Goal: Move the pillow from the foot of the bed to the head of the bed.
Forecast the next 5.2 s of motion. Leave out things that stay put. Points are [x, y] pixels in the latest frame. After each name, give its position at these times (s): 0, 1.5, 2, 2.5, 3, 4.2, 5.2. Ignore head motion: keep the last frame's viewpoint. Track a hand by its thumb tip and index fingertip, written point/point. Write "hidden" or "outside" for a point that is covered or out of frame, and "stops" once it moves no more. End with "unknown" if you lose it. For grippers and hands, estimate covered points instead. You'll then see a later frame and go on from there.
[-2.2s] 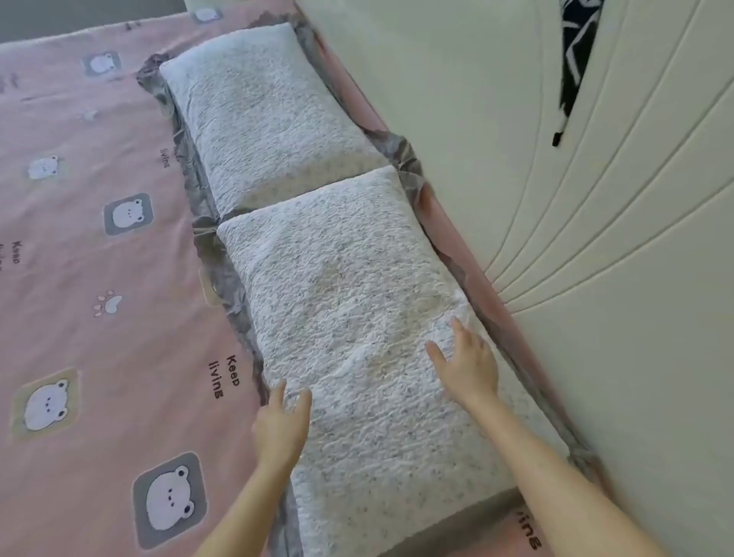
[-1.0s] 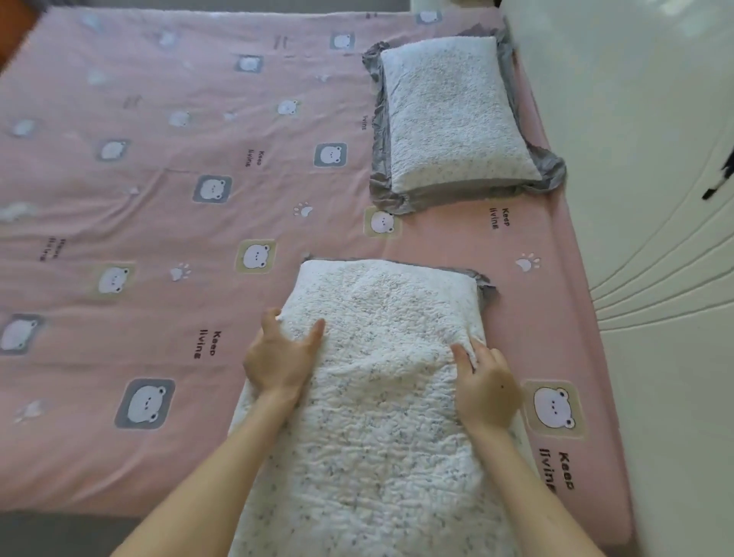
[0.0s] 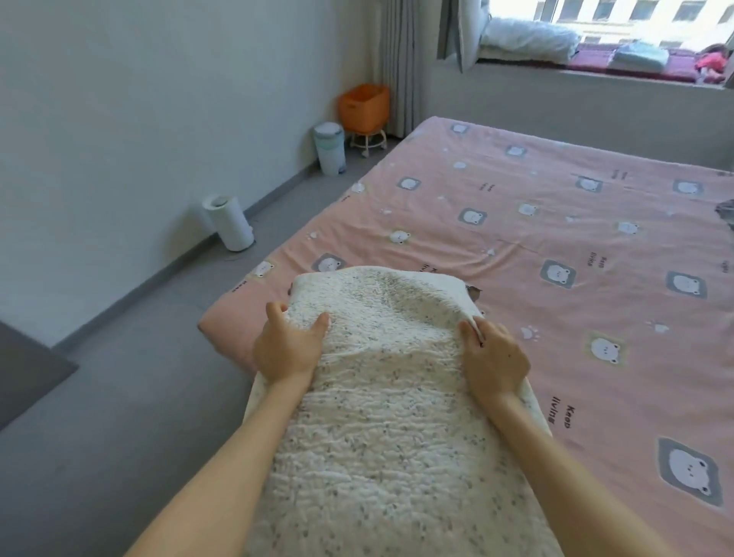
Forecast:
white floral pillow with grey ruffle: [390, 419] [343, 252] stops
white floral pillow with grey ruffle: [726, 212] [726, 212] [726, 212] [726, 212] [726, 212] [726, 212] outside
left hand: [325, 311]/[282, 309] [389, 205]/[392, 201] [618, 405]/[611, 413] outside outside outside outside
right hand: [469, 322]/[468, 323] [431, 250]/[435, 264] outside outside outside outside outside

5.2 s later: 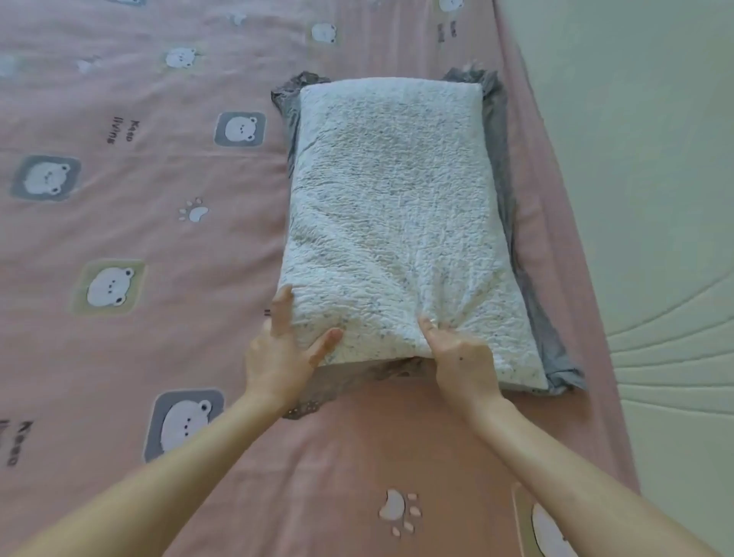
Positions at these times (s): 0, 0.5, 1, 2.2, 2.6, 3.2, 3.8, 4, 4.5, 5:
white floral pillow with grey ruffle: [399, 224] [390, 314] [390, 321] outside hidden hidden hidden hidden hidden hidden
left hand: [338, 326]/[292, 283] [295, 446]/[245, 428] [333, 304]/[282, 297] unknown
right hand: [452, 350]/[429, 320] [427, 480]/[437, 457] [443, 309]/[482, 287] unknown

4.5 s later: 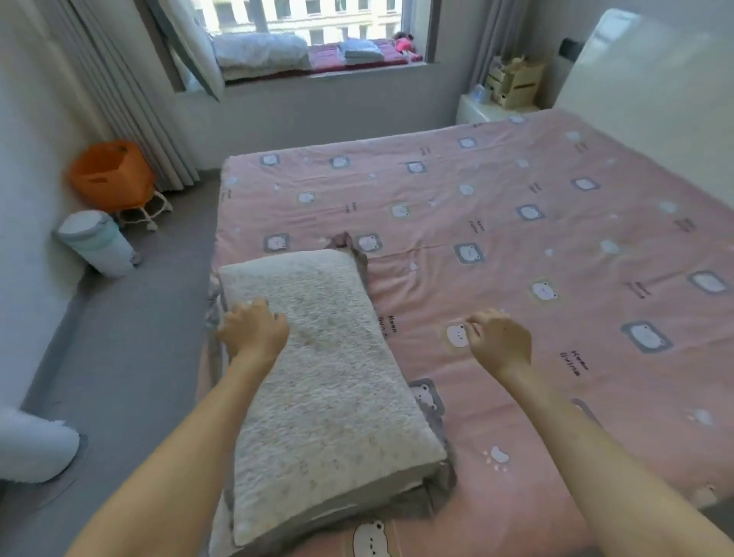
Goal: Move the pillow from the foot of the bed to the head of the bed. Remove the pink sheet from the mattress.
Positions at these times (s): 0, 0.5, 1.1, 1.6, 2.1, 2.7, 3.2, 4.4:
pink bear-print sheet: [493, 264] [493, 264] [493, 264] [493, 264] [493, 264] [493, 264] outside outside
left hand: [272, 316]/[260, 310] [686, 346]/[671, 334] outside outside outside outside outside outside
right hand: [473, 321]/[472, 327] outside outside outside outside outside outside outside

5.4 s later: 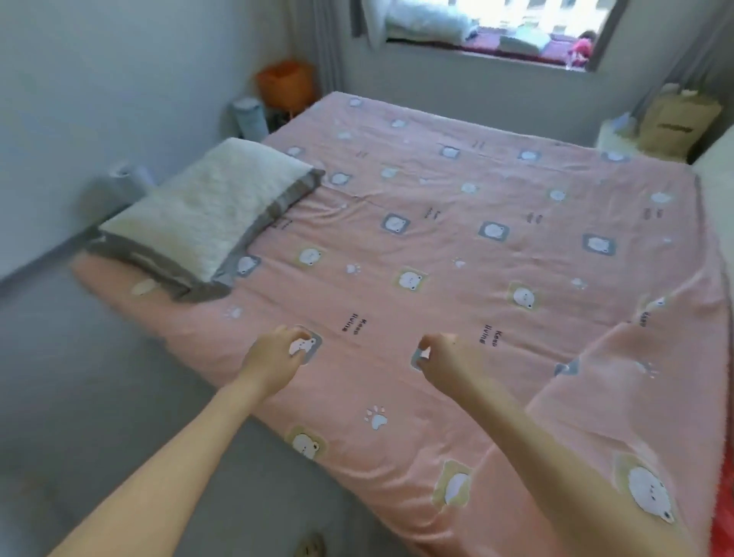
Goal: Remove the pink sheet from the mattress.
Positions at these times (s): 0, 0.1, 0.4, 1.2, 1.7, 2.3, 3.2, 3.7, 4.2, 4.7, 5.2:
pink bear-print sheet: [447, 264] [447, 264] [447, 264] [447, 264] [447, 264] [78, 263] [59, 210] [77, 163] [6, 111] [81, 115] [473, 223]
left hand: [302, 346]/[309, 334] [221, 351]/[229, 338] outside outside outside [34, 294]/[41, 295] [64, 225]/[73, 223] [26, 212]/[28, 217] [3, 124]/[4, 124] [33, 142]/[37, 146] [20, 125]/[25, 130]
right hand: [420, 353]/[419, 342] [343, 335]/[343, 325] [132, 310]/[137, 303] [24, 240]/[36, 243] [54, 265]/[57, 259] [82, 267]/[74, 267] [61, 189]/[48, 186] [39, 211]/[56, 202] [20, 145]/[16, 151] [83, 168]/[69, 171] [91, 149]/[98, 151]

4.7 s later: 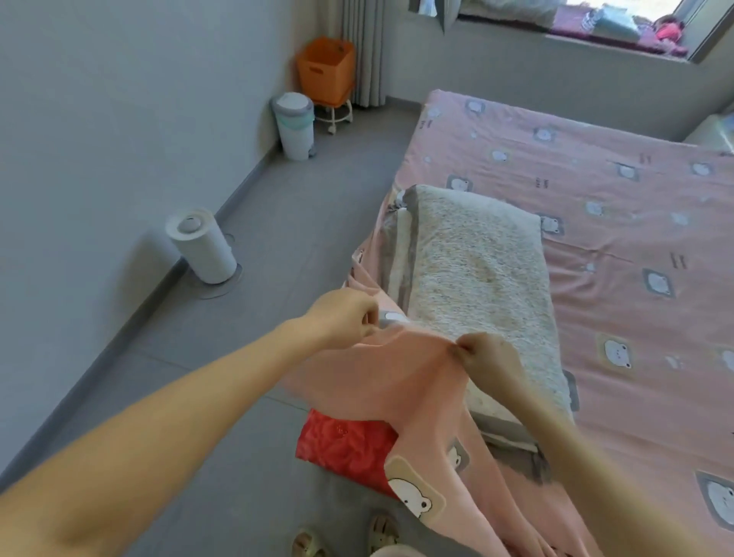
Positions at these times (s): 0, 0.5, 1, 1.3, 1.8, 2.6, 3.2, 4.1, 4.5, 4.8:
pink bear-print sheet: [631, 299] [624, 243] [624, 243] [624, 243] [624, 243] [624, 243] [469, 89] [479, 19] outside outside
left hand: [377, 321]/[373, 323] [262, 265]/[263, 270] [188, 164]/[193, 170] [262, 113]/[266, 119] [327, 41]/[328, 45] [403, 45]/[402, 43] [429, 97]/[427, 105] [455, 35]/[451, 34] outside outside
right hand: [456, 346]/[465, 367] [392, 285]/[382, 280] [298, 198]/[296, 203] [343, 151]/[342, 163] [391, 71]/[390, 80] [440, 48]/[440, 55] [430, 92]/[437, 104] [458, 39]/[455, 37] outside outside

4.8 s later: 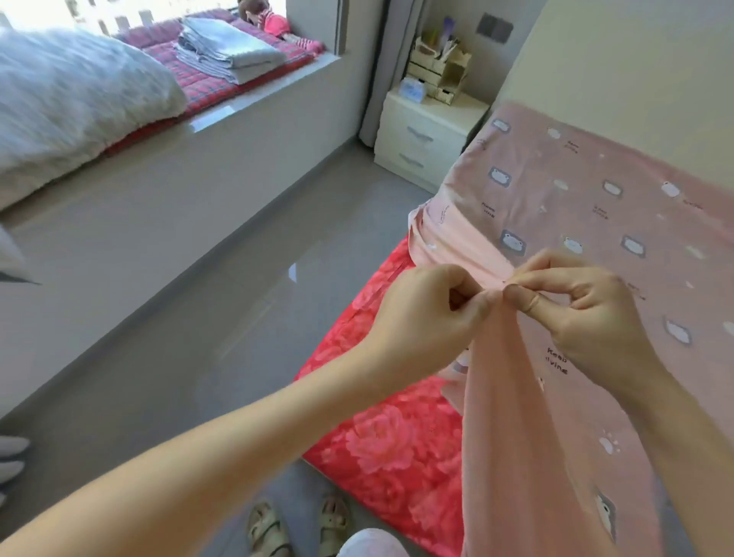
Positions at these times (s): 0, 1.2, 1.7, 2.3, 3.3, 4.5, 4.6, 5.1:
pink bear-print sheet: [608, 345] [607, 370] [607, 370] [607, 370] [607, 370] [571, 88] [574, 75] [606, 37]
left hand: [491, 289]/[477, 311] [208, 201]/[202, 207] [319, 88]/[311, 90] [431, 54]/[427, 58] [502, 72]/[502, 72] [522, 79]/[518, 78] [530, 71]/[528, 67] [563, 54]/[563, 61]
right hand: [500, 291]/[495, 303] [349, 393]/[344, 400] [384, 196]/[379, 202] [463, 100]/[459, 109] [537, 84]/[535, 90] [517, 76]/[519, 87] [529, 69]/[525, 77] [586, 34]/[590, 24]

